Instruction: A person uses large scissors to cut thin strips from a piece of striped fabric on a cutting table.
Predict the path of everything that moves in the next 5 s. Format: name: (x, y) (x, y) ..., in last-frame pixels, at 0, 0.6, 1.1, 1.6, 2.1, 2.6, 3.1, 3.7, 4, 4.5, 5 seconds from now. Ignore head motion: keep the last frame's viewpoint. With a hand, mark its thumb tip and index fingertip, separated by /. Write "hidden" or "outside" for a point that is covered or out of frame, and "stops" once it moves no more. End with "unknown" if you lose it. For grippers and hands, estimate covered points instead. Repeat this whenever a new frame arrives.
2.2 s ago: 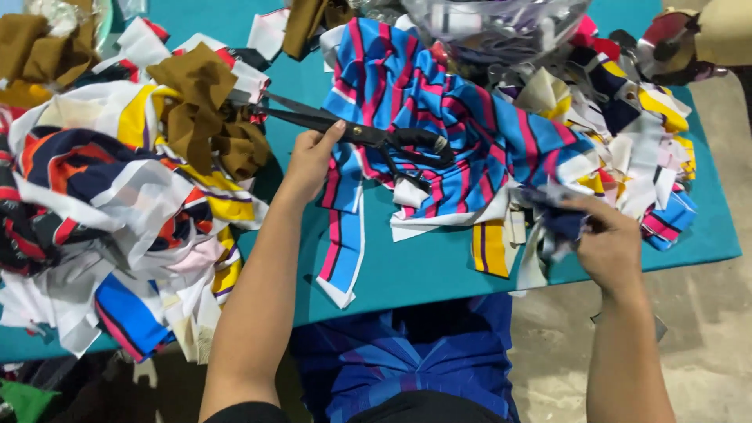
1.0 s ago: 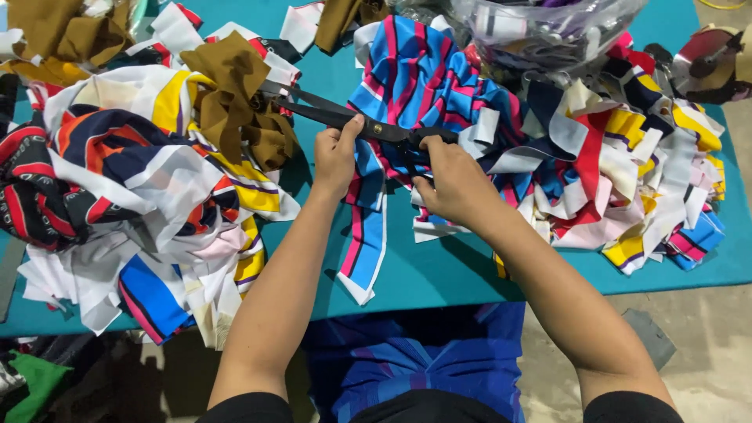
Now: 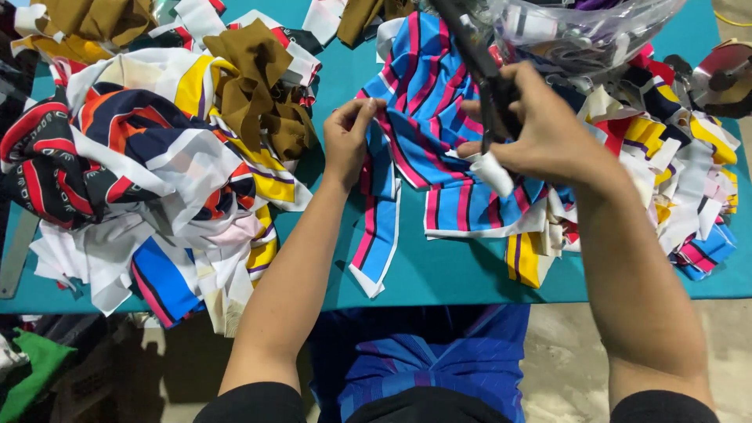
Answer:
large black scissors: (484, 73) (448, 81) (453, 86) (456, 84) (491, 80) (458, 85) (478, 80) (476, 92) (448, 92) (475, 83) (466, 81)
blue and pink striped fabric: (447, 129) (465, 109) (441, 115) (444, 111) (450, 105) (455, 115) (442, 101) (432, 99) stops
left hand: (373, 102)/(385, 103) (452, 190)/(446, 167) (417, 137)/(417, 127) (401, 131)/(410, 110) (414, 190)/(441, 155) (365, 86)/(359, 72) (372, 19)/(372, 17) (396, 144)/(362, 137) (405, 153)/(396, 137) (394, 126)/(374, 146) (381, 115)/(373, 127)
right hand: (461, 156)/(482, 93) (423, 172)/(432, 110) (441, 156)/(432, 113) (434, 147)/(467, 95) (445, 137)/(495, 82) (433, 144)/(469, 91) (443, 135)/(490, 87) (436, 151)/(479, 95) (430, 152)/(462, 102) (442, 133)/(488, 83) (431, 137)/(472, 88)

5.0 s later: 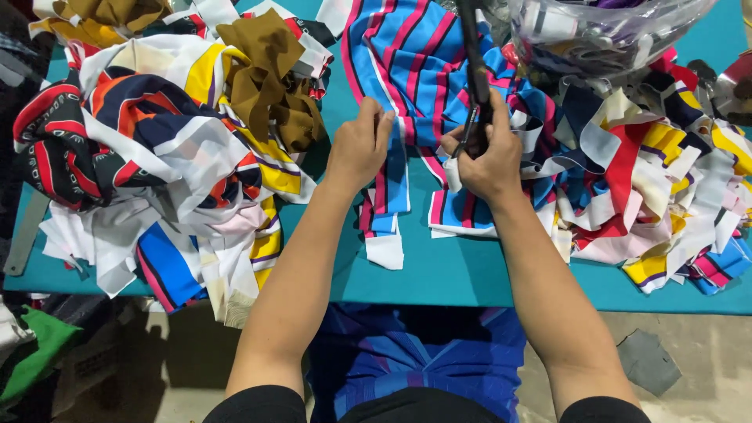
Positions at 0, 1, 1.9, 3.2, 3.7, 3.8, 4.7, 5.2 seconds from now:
large black scissors: (478, 80) (484, 82) (472, 79) (455, 207) (433, 185) (432, 182) (420, 164) (420, 164)
blue and pink striped fabric: (437, 100) (439, 94) (434, 91) (458, 118) (450, 112) stops
left hand: (390, 112)/(381, 124) (421, 155)/(433, 117) (416, 141)/(431, 123) (399, 120)/(389, 73) (399, 123)/(381, 71) (401, 124)/(381, 70) (403, 122)/(375, 65) (403, 123)/(375, 65)
right hand: (440, 136)/(485, 87) (443, 136)/(490, 86) (439, 135)/(483, 80) (513, 274)/(464, 228) (466, 215)/(436, 241) (458, 220)/(427, 202) (431, 203)/(413, 180) (426, 206)/(412, 182)

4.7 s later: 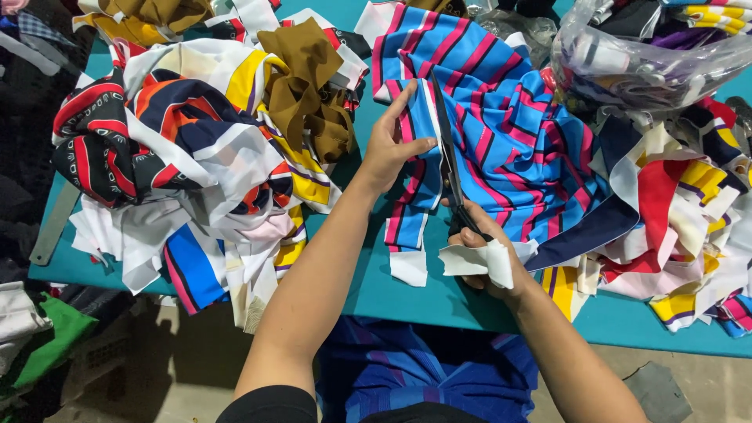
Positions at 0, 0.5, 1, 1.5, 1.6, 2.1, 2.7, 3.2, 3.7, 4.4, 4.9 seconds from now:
large black scissors: (454, 186) (453, 186) (451, 185) (450, 186) (450, 186) (449, 186) (452, 189) (452, 189) (451, 189) (536, 180) (484, 125)
left hand: (438, 142)/(413, 83) (437, 143)/(413, 82) (439, 146)/(414, 84) (436, 141)/(411, 82) (435, 141)/(411, 83) (434, 141)/(414, 82) (436, 139)/(414, 82) (438, 141)/(411, 82) (437, 142)/(413, 80) (402, 129)/(406, 83) (421, 118)/(428, 100)
right hand: (464, 227)/(444, 201) (458, 230)/(442, 202) (459, 230)/(442, 203) (456, 233)/(440, 203) (455, 233)/(440, 204) (444, 233)/(440, 205) (453, 234)/(442, 210) (455, 237)/(444, 208) (446, 237)/(446, 204) (523, 252)/(539, 188) (454, 175)/(491, 124)

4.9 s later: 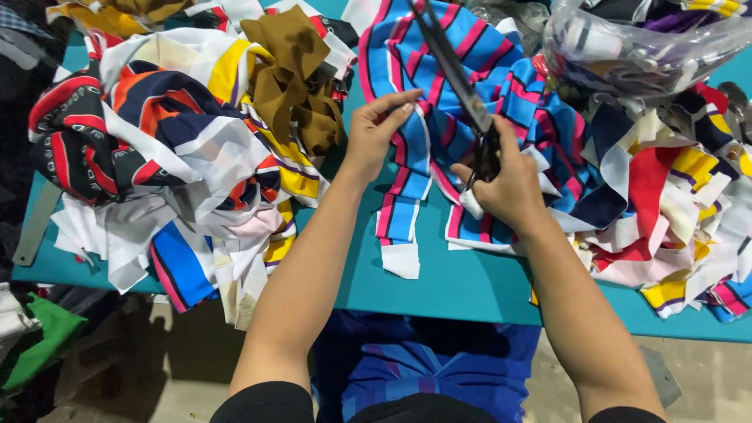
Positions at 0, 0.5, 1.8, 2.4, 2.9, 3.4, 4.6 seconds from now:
large black scissors: (477, 114) (491, 123) (495, 107) (507, 71) (489, 152) (496, 194) (451, 165)
left hand: (413, 108)/(419, 89) (418, 129)/(429, 95) (414, 121)/(418, 67) (417, 133)/(422, 84) (420, 126)/(412, 71) (412, 121)/(408, 66) (423, 119)/(399, 56)
right hand: (447, 166)/(484, 113) (462, 180)/(497, 128) (473, 165)/(507, 108) (487, 150)/(511, 88) (521, 195)/(485, 163) (548, 240)/(512, 207) (473, 219)/(448, 180)

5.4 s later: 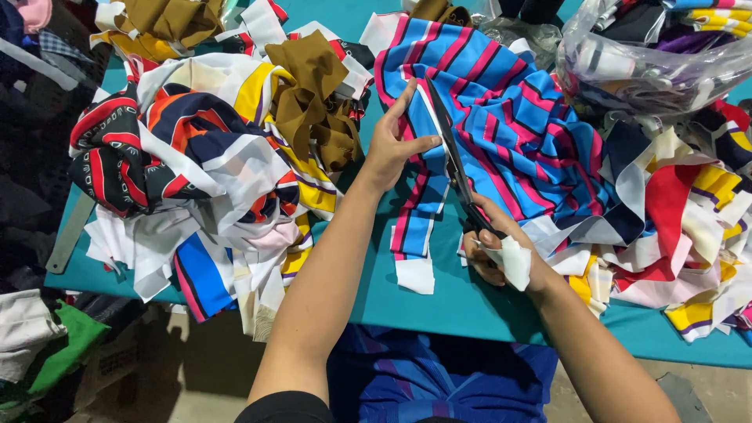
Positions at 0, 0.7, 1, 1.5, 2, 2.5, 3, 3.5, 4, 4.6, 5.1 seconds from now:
left hand: (437, 139)/(414, 81) (441, 143)/(414, 81) (442, 144)/(414, 82) (441, 146)/(413, 80) (429, 115)/(415, 78) (430, 131)/(410, 78) (433, 132)/(412, 78) (440, 142)/(416, 81) (439, 144)/(416, 82) (426, 125)/(412, 78) (439, 144)/(414, 80)
right hand: (487, 237)/(459, 195) (483, 233)/(463, 195) (474, 234)/(459, 197) (469, 236)/(462, 195) (473, 237)/(460, 197) (480, 238)/(463, 198) (477, 238)/(460, 199) (475, 236)/(461, 199) (466, 238)/(459, 199) (471, 240)/(461, 202) (475, 239)/(462, 203)

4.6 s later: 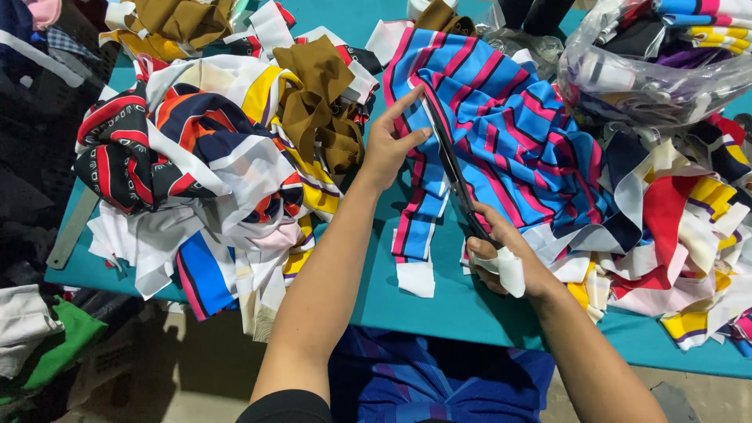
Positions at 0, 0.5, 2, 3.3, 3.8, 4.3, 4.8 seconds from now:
left hand: (431, 130)/(419, 83) (443, 149)/(420, 85) (445, 146)/(419, 83) (447, 147)/(426, 87) (452, 148)/(423, 85) (434, 129)/(423, 85) (451, 148)/(427, 86)

